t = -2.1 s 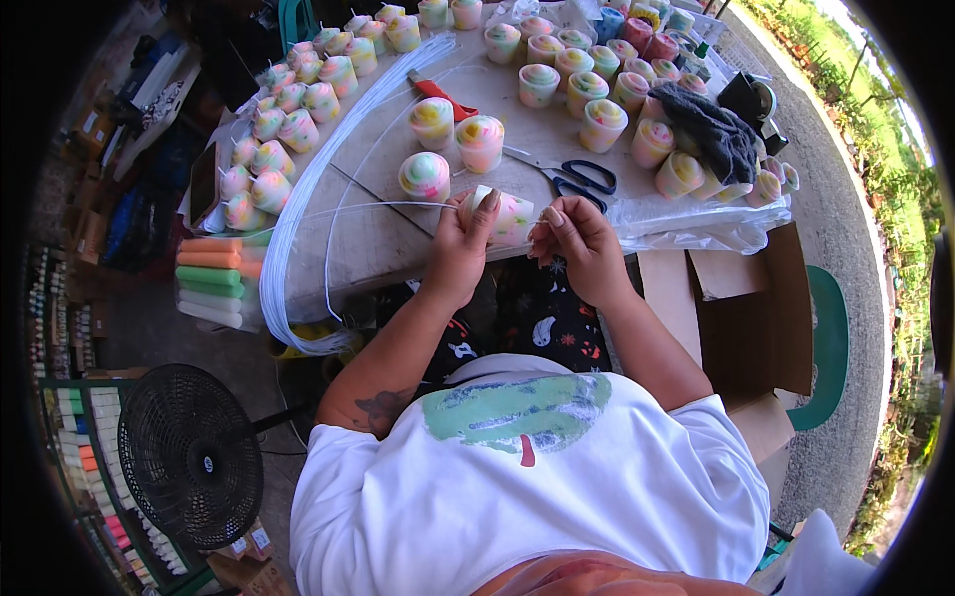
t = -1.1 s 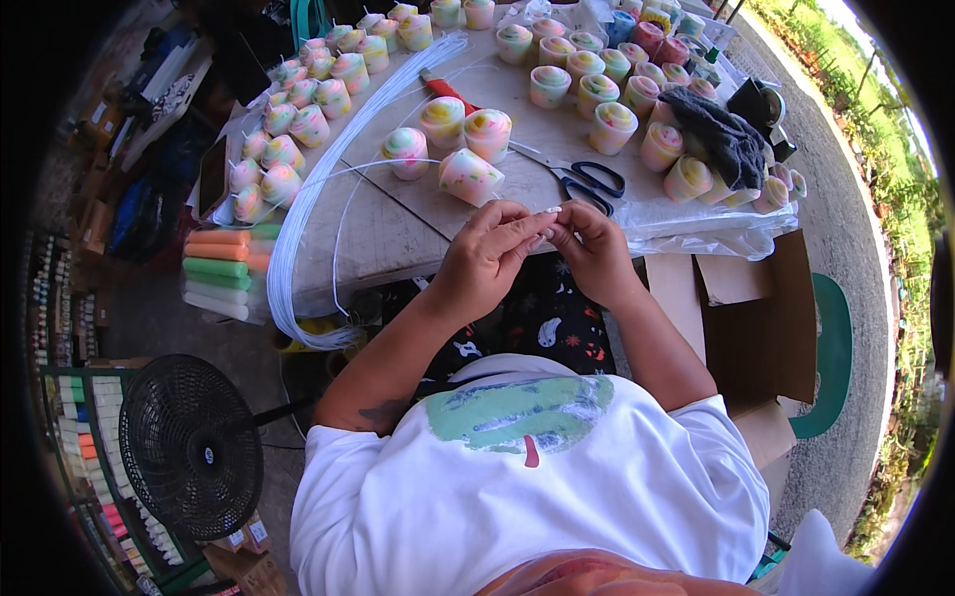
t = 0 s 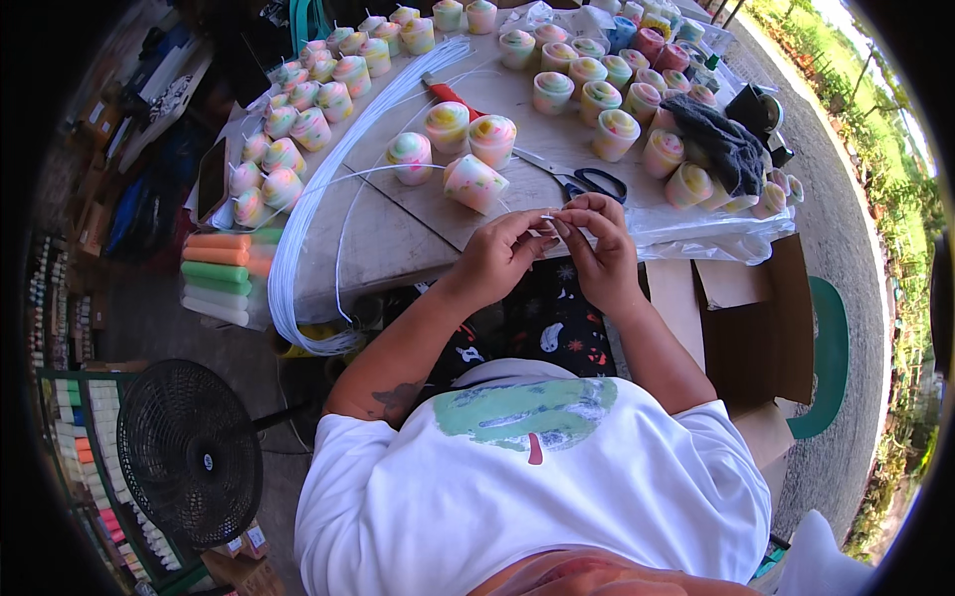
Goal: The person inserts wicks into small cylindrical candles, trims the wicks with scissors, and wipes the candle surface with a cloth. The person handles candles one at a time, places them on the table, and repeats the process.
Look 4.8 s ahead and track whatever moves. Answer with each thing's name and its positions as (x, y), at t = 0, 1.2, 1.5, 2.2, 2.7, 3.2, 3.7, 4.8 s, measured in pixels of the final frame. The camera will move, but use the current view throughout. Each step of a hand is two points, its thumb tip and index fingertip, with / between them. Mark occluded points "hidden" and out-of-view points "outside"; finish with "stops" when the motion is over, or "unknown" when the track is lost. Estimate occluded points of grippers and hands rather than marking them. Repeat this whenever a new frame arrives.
pastel swirl candle: (475, 183) (475, 183) (475, 183) (475, 183) (475, 183) (475, 183) (503, 195) (466, 210)
white wick string: (385, 168) (391, 171) (391, 172) (392, 172) (393, 172) (388, 175) (451, 177) (350, 196)
left hand: (548, 239)/(550, 230) (529, 219)/(531, 222) (529, 218)/(524, 223) (531, 215)/(517, 226) (535, 223)/(523, 230) (504, 220)/(508, 202) (437, 174)/(442, 167) (498, 231)/(470, 176)
right hand: (559, 230)/(558, 219) (542, 238)/(537, 226) (538, 238)/(532, 227) (547, 241)/(546, 225) (543, 246)/(541, 229) (556, 258)/(547, 223) (497, 227)/(517, 170) (600, 206)/(610, 199)

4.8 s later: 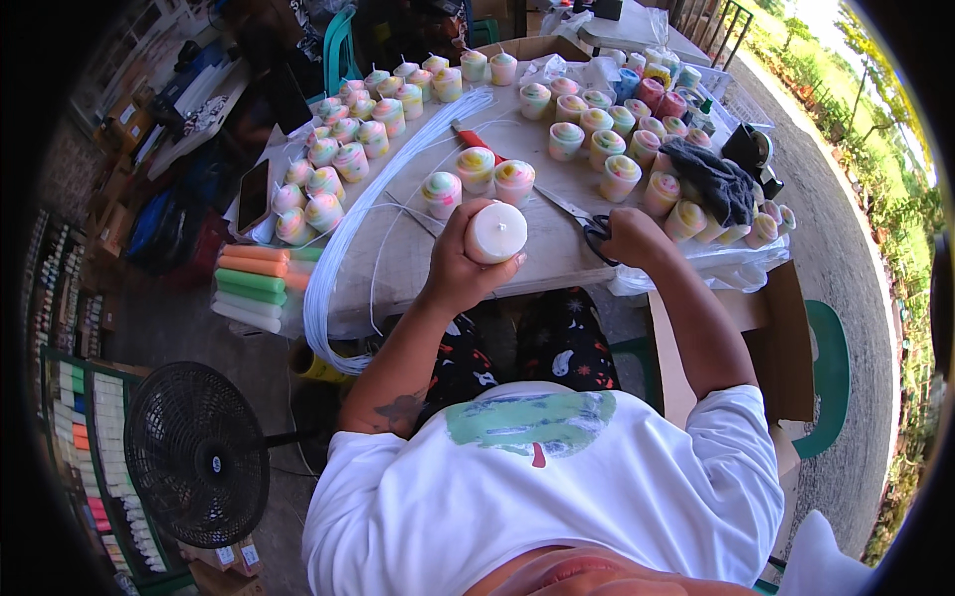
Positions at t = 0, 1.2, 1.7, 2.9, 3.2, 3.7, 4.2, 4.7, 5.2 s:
pastel swirl candle: (495, 234) (525, 238) (549, 236) (562, 234) (547, 205) (355, 175) (346, 187) stops
black-handled scissors: (586, 222) (678, 235) (606, 272) (628, 251) (609, 231) (595, 228) (595, 221) stops
white wick string: (395, 207) (395, 207) (395, 207) (395, 207) (395, 207) (395, 207) (431, 293) (418, 274) (406, 270)
left hand: (518, 258)/(496, 210) (539, 264)/(526, 212) (520, 247)/(530, 207) (533, 250)/(526, 212) (560, 231)/(534, 181) (366, 194)/(341, 158) (515, 281)/(506, 266) (528, 259)/(519, 257) (546, 247)/(539, 232)
right hand: (606, 243)/(616, 237) (573, 264)/(578, 233) (616, 293)/(581, 303) (617, 269)/(633, 276) (613, 251)/(632, 244) (605, 251)/(620, 241) (571, 258)/(572, 255) (556, 236)/(538, 230) (552, 254)/(571, 210)

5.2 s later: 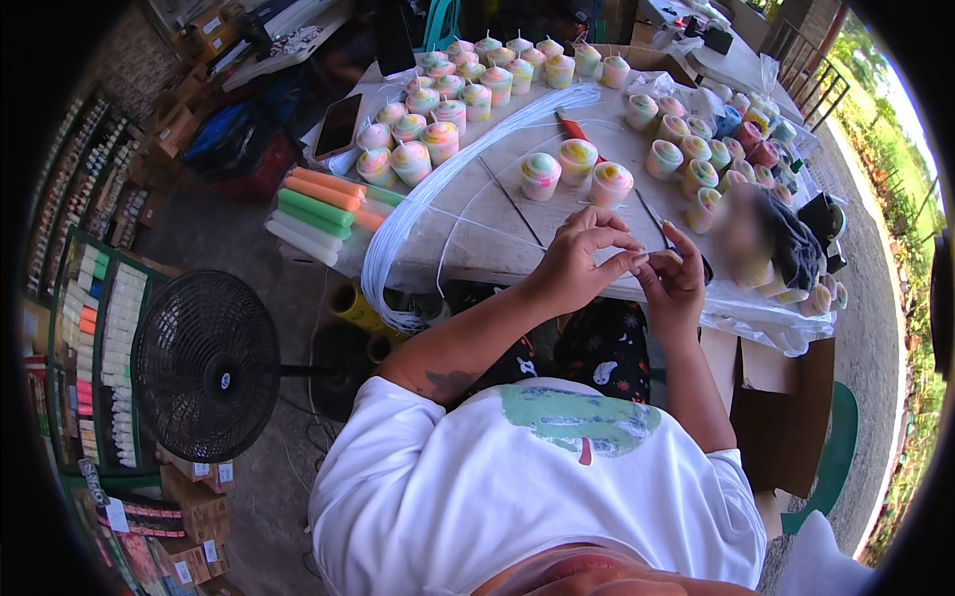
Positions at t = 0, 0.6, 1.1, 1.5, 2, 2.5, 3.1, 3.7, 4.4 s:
white wick string: (515, 238) (536, 230) (540, 236) (537, 236) (529, 229) stops
left hand: (631, 256)/(628, 240) (628, 247)/(631, 236) (637, 254)/(639, 248) (635, 254)/(632, 249) (631, 242)/(626, 239) (620, 245)/(608, 244) (620, 245)/(606, 236) (622, 242)/(612, 243) (621, 258)/(614, 257)
right hand: (632, 264)/(660, 227) (640, 258)/(629, 252) (647, 264)/(649, 256) (644, 262)/(647, 256) (641, 261)/(624, 266) (623, 269)/(623, 261) (633, 269)/(616, 263) (627, 268)/(630, 262) (625, 276)/(625, 269)

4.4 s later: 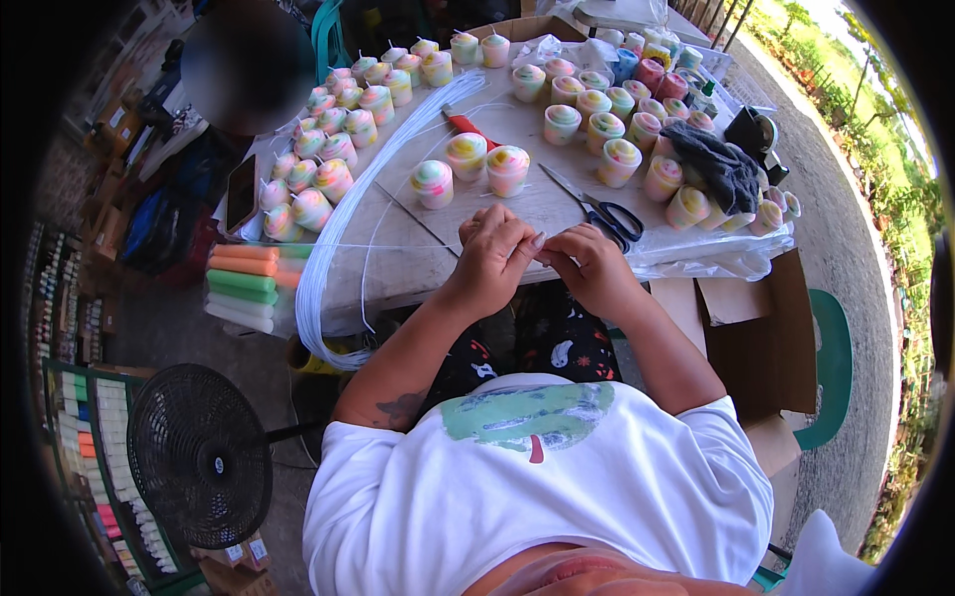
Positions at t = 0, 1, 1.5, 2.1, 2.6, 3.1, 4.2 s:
pastel candle with green swirl top: (561, 124) (561, 124) (561, 124) (560, 123) (508, 174) (504, 215) (489, 209)
thin metal rod: (418, 221) (418, 221) (418, 221) (418, 221) (418, 221) (418, 221) (522, 189)
white wick string: (418, 247) (656, 280) (658, 230) (672, 208) (601, 220) (622, 214) (662, 260)
left hand: (535, 242)/(528, 243) (534, 220)/(543, 215) (611, 203)/(619, 201) (566, 139)/(560, 104) (468, 131)/(511, 146) (518, 234)/(509, 191) (562, 337)/(571, 322)
right hand: (544, 259)/(543, 252) (798, 335)/(801, 327) (662, 263)/(657, 255) (678, 254)/(670, 249) (637, 256)/(633, 234) (641, 241)/(641, 233) (554, 255)/(528, 249)

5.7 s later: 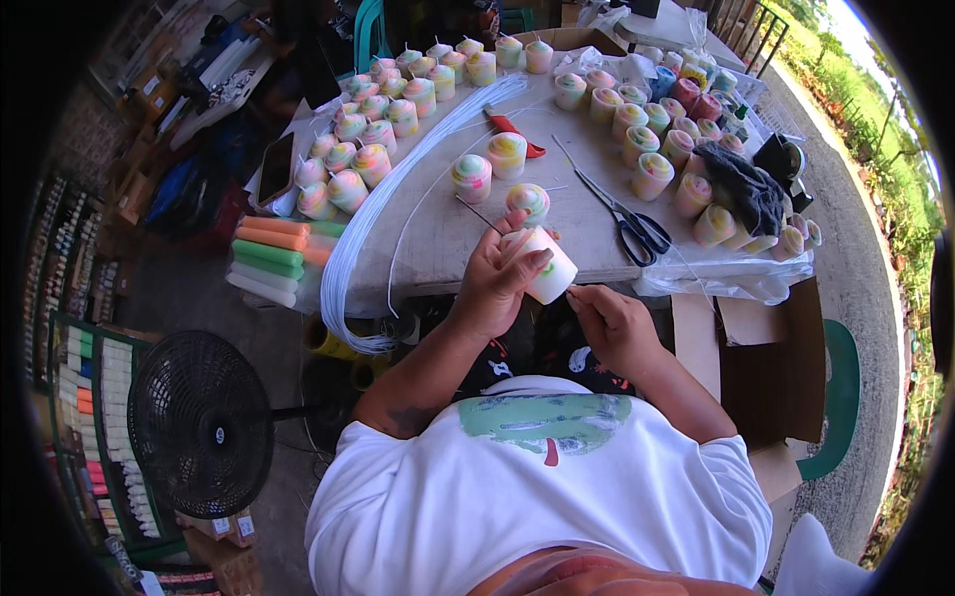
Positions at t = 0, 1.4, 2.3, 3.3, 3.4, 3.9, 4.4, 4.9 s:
pastel candle with green swirl top: (527, 204) (527, 204) (527, 204) (527, 204) (527, 204) (527, 204) (516, 193) (492, 198)
pastel candle with pink-yellow swirl top: (539, 264) (431, 219) (520, 256) (483, 274) (506, 326) (450, 209) stops
thin metal rod: (486, 221) (525, 259) (464, 226) (674, 195) (682, 188) (624, 218) (600, 228) (566, 244)
left hand: (508, 227)/(503, 202) (385, 194)/(426, 188) (477, 227)/(435, 184) (408, 220)/(529, 205) (420, 255)/(566, 233) (472, 217)/(443, 178) (515, 172)/(519, 170) (450, 161)/(498, 169)
right hand: (577, 311)/(572, 296) (616, 308)/(597, 284) (574, 295)/(572, 289) (685, 272)/(684, 264) (690, 272)/(690, 263) (670, 285)/(669, 273) (654, 310)/(647, 292) (642, 315)/(627, 286)

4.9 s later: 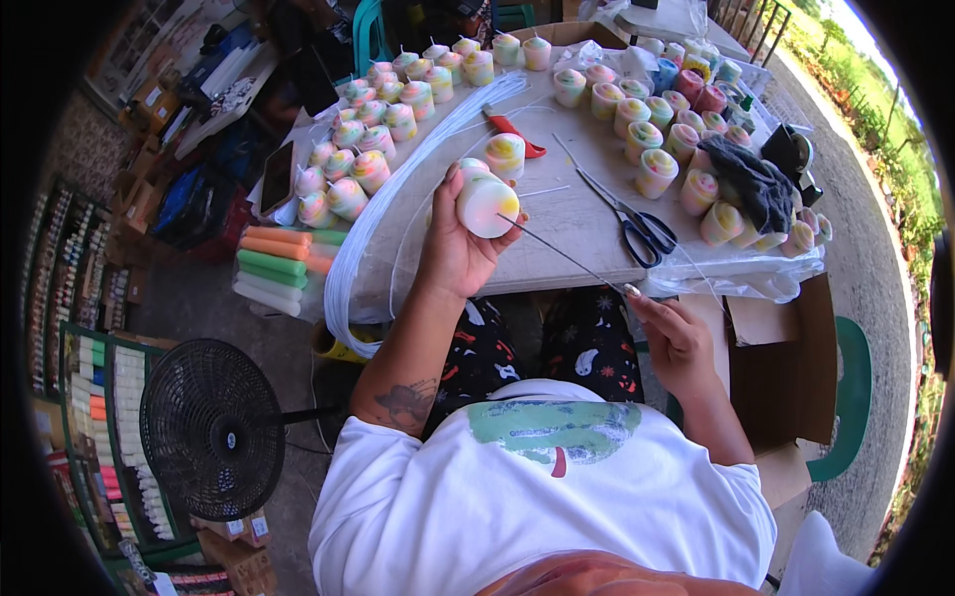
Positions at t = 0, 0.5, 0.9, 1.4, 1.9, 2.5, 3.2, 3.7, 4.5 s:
pastel candle with green swirl top: (486, 206) (585, 265) (472, 200) (420, 205) (509, 338) (497, 244) (518, 222) (517, 221) (516, 234)
thin metal rod: (561, 253) (519, 224) (560, 258) (570, 211) (569, 207) (543, 166) (543, 166) hidden hidden
white wick string: (698, 270) (698, 270) (698, 270) (698, 270) (698, 270) (698, 270) (565, 147) (632, 135) (577, 271)
left hand: (444, 169)/(495, 175) (562, 237)/(556, 215) (485, 189)/(479, 170) (367, 177)/(456, 180) (394, 296)/(557, 285) (479, 224)/(483, 212) (539, 240)/(505, 194) (540, 237)/(507, 195) (479, 214)/(514, 211)
right hand: (646, 320)/(629, 291) (628, 318)/(615, 294) (620, 316)/(622, 306) (621, 276)/(619, 264) (627, 274)/(623, 260) (603, 195)/(607, 189) (571, 161)/(584, 150) (623, 110)/(618, 112) (594, 272)/(593, 252)

